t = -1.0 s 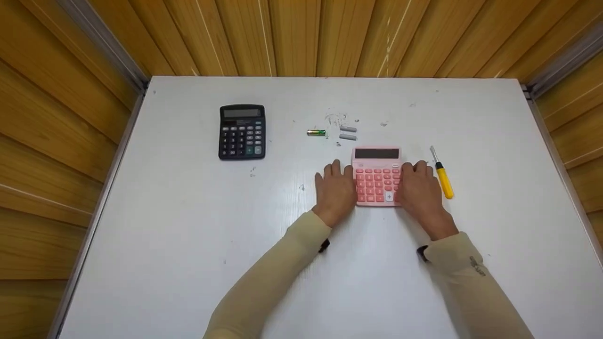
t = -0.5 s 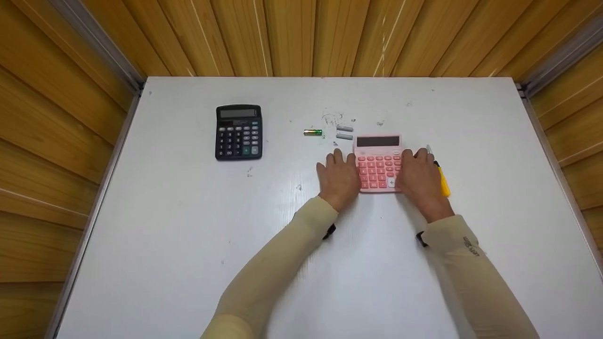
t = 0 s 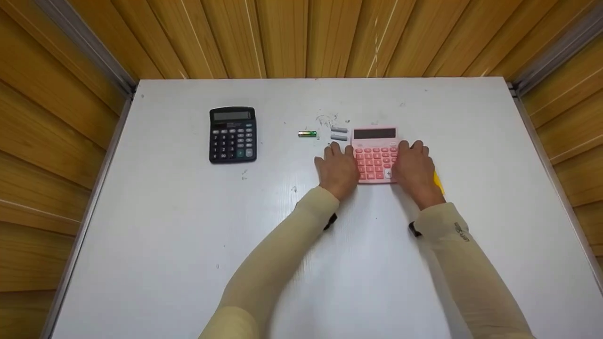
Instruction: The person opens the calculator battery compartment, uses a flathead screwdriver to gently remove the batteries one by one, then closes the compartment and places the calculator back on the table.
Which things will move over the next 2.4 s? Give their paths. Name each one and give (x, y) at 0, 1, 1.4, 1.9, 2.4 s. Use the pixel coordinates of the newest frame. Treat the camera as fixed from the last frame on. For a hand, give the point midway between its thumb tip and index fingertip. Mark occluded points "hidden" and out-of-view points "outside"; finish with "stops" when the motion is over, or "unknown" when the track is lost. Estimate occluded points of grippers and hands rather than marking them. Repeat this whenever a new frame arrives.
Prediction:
pink calculator: (375, 154) (377, 151) (377, 148) (377, 140) hidden

